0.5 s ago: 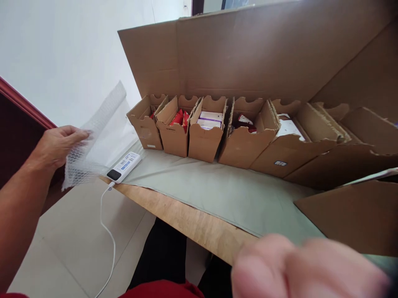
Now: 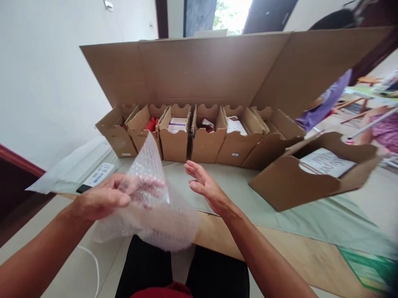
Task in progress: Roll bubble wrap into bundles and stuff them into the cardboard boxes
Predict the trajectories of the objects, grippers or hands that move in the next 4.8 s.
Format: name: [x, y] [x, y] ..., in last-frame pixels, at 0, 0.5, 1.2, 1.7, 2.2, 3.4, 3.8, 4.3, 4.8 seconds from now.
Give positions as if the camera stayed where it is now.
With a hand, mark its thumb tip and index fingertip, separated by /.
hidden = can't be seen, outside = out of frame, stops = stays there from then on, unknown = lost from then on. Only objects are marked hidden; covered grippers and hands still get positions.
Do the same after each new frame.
cardboard box with white printed package: [314, 172] [314, 172] [314, 172] [336, 174] [325, 166] stops
bubble wrap sheet: [149, 203] [204, 233] [197, 205] [197, 205] [201, 206] [195, 198] [204, 207] [207, 205] [203, 210]
left hand: [134, 186]/[116, 197] [177, 200]/[173, 199] [250, 192]/[251, 171] [294, 205]/[298, 176] [219, 216]/[230, 201] [164, 220]/[172, 205] [166, 197]/[161, 200] [165, 195]/[162, 192] [160, 199]/[157, 196]
right hand: [190, 182]/[186, 162] [233, 197]/[231, 198] [287, 214]/[313, 198] [327, 205]/[325, 192] [264, 216]/[256, 203] [242, 235]/[233, 234] [278, 237]/[266, 219] [273, 230]/[273, 231] [261, 225]/[264, 221]

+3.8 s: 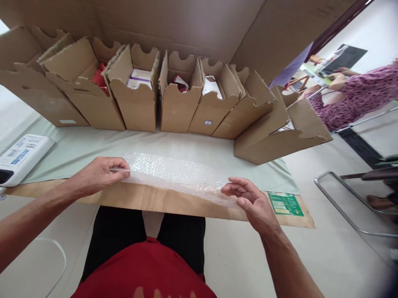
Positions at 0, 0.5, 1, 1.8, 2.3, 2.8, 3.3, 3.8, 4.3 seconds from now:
bubble wrap sheet: [174, 178] [178, 176] [174, 180] [176, 187] [183, 202] [181, 170] [179, 168] [177, 169] [175, 170]
left hand: [131, 173]/[126, 176] [129, 171]/[127, 167] [126, 174]/[123, 171] [122, 165]/[119, 168] [181, 173]/[185, 173] [167, 201]/[170, 171] [168, 198]/[175, 196] [163, 203]/[169, 198] [164, 195]/[167, 195]
right hand: [239, 197]/[230, 181] [234, 189]/[233, 190] [224, 185]/[226, 181] [222, 198]/[223, 189] [193, 239]/[188, 243] [203, 187]/[187, 186] [186, 200]/[180, 188] [188, 207]/[173, 194] [186, 187]/[179, 185]

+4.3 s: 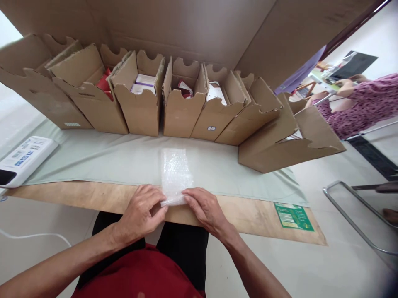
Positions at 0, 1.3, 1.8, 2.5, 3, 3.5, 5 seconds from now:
cardboard box with white printed package: [287, 137] [287, 137] [287, 137] [287, 137] [287, 137] [287, 137] [287, 117]
bubble wrap sheet: [176, 177] [185, 177] [197, 204] [336, 139] [310, 139] hidden hidden
left hand: [164, 202]/[167, 203] [169, 183]/[165, 169] [192, 209]/[190, 174] [198, 188]/[204, 185] stops
right hand: [187, 195]/[180, 193] [189, 184]/[184, 177] [193, 213]/[196, 189] [345, 138]/[355, 141] [316, 150]/[312, 147] [323, 142]/[322, 143] [296, 127]/[309, 115]

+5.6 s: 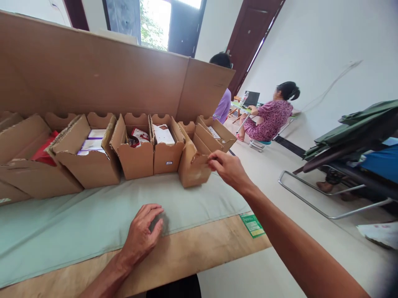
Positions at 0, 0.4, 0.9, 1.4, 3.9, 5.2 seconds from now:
cardboard box with red snack bag: [196, 156] [239, 218] [220, 224] [171, 208] [229, 170] [229, 170]
bubble wrap sheet: hidden hidden hidden hidden [2, 285] [145, 265]
left hand: [159, 217]/[165, 211] [167, 218]/[165, 194] [181, 248]/[173, 217] [134, 250]/[126, 225] [4, 259]/outside [84, 254]/[104, 243]
right hand: [212, 162]/[208, 163] [307, 268]/[307, 233] [241, 259]/[241, 239] [199, 231]/[195, 225] unknown

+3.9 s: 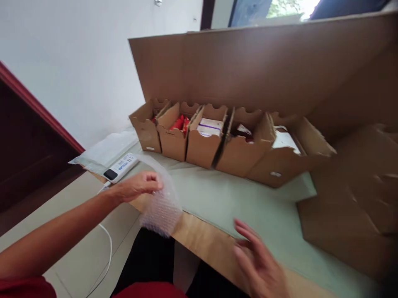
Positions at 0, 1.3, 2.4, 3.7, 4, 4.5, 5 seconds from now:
bubble wrap sheet: [160, 199] [208, 254] [204, 236] [204, 230] [210, 226] [206, 225] [208, 221]
left hand: [165, 186]/[156, 189] [199, 214]/[199, 215] [174, 193]/[175, 182] [168, 226]/[182, 220] [181, 200]/[175, 202] [187, 194]/[179, 195] [180, 193]/[174, 187]

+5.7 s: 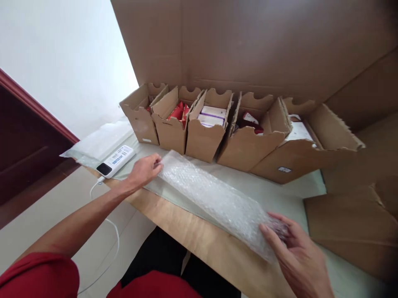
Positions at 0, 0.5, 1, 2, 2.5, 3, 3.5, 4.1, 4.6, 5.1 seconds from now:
bubble wrap sheet: [215, 199] [195, 181] [167, 166] [167, 166] [167, 166] [167, 166] [167, 166] [162, 165] [178, 177] [178, 177]
small bubble wrap sheet: hidden [101, 138] [215, 198] [259, 257] [248, 283] [243, 273] [279, 286] [265, 262] [263, 263] [268, 282]
left hand: [161, 165]/[159, 164] [111, 140]/[111, 143] [188, 210]/[189, 218] [218, 231]/[223, 226] [219, 236]/[220, 240] [218, 281]/[231, 257] [230, 217]/[229, 205] [193, 200]/[202, 187] [229, 266]/[243, 245] [214, 278]/[240, 272]
right hand: [260, 220]/[263, 213] [236, 197]/[240, 187] [271, 236]/[239, 204] [330, 289]/[316, 291] outside/[303, 290] outside [355, 277]/[345, 284] [341, 269]/[325, 263] outside/[313, 293] outside

